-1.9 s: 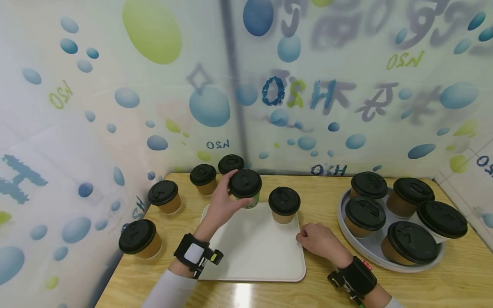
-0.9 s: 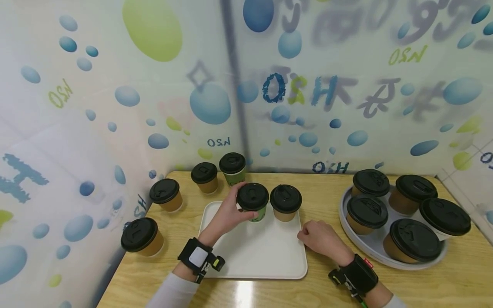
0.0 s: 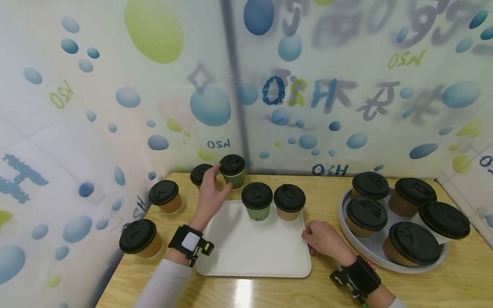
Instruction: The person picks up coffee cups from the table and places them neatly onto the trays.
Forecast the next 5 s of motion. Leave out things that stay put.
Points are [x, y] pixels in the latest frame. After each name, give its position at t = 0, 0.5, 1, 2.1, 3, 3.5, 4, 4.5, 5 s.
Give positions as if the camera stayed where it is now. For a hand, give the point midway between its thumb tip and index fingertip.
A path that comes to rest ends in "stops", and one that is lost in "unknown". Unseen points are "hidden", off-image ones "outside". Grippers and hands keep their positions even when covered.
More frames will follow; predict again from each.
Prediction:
green paper cup with black lid: [233, 170] [233, 170] [239, 169] [221, 182] [228, 204] stops
left hand: [221, 174] [233, 158] [237, 163] [216, 175] [225, 199] [225, 200] [202, 178] [201, 172] [201, 174]

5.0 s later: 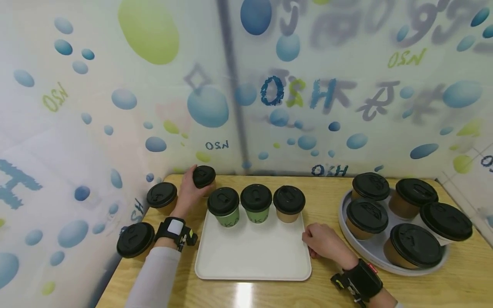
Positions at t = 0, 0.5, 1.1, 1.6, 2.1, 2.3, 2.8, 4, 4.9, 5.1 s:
brown paper cup with black lid: [204, 179] [200, 172] [199, 165] [203, 161] [212, 159] [222, 164] [257, 193] [293, 239] stops
left hand: [199, 175] [194, 167] [194, 160] [199, 156] [211, 155] [220, 161] [257, 192] [291, 238] [260, 223] [232, 205]

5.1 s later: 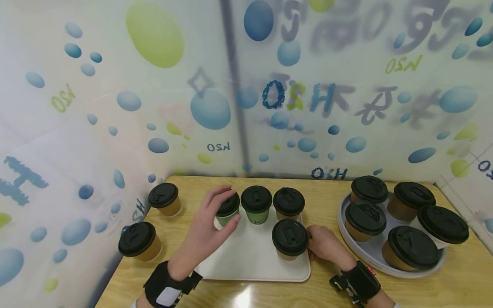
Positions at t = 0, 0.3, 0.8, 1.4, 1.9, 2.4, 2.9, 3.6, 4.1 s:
brown paper cup with black lid: [140, 241] [140, 241] [140, 241] [143, 239] [145, 239] [153, 230] [180, 227] [231, 235] [247, 240]
left hand: [233, 204] [201, 195] [155, 204] [142, 225] [145, 230] [152, 220] [183, 219] [233, 233] [253, 238]

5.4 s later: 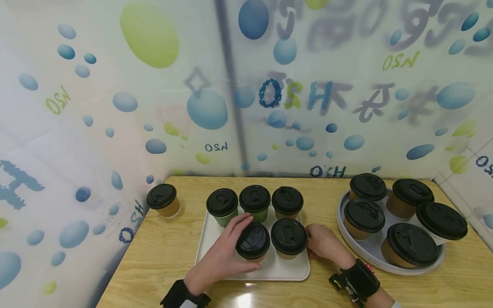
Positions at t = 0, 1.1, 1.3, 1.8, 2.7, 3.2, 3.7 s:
brown paper cup with black lid: [163, 200] [163, 200] [163, 199] [164, 199] [166, 196] [171, 201] [183, 217]
left hand: [253, 241] [163, 191] [161, 191] [158, 194] [160, 193] [165, 198] [177, 216]

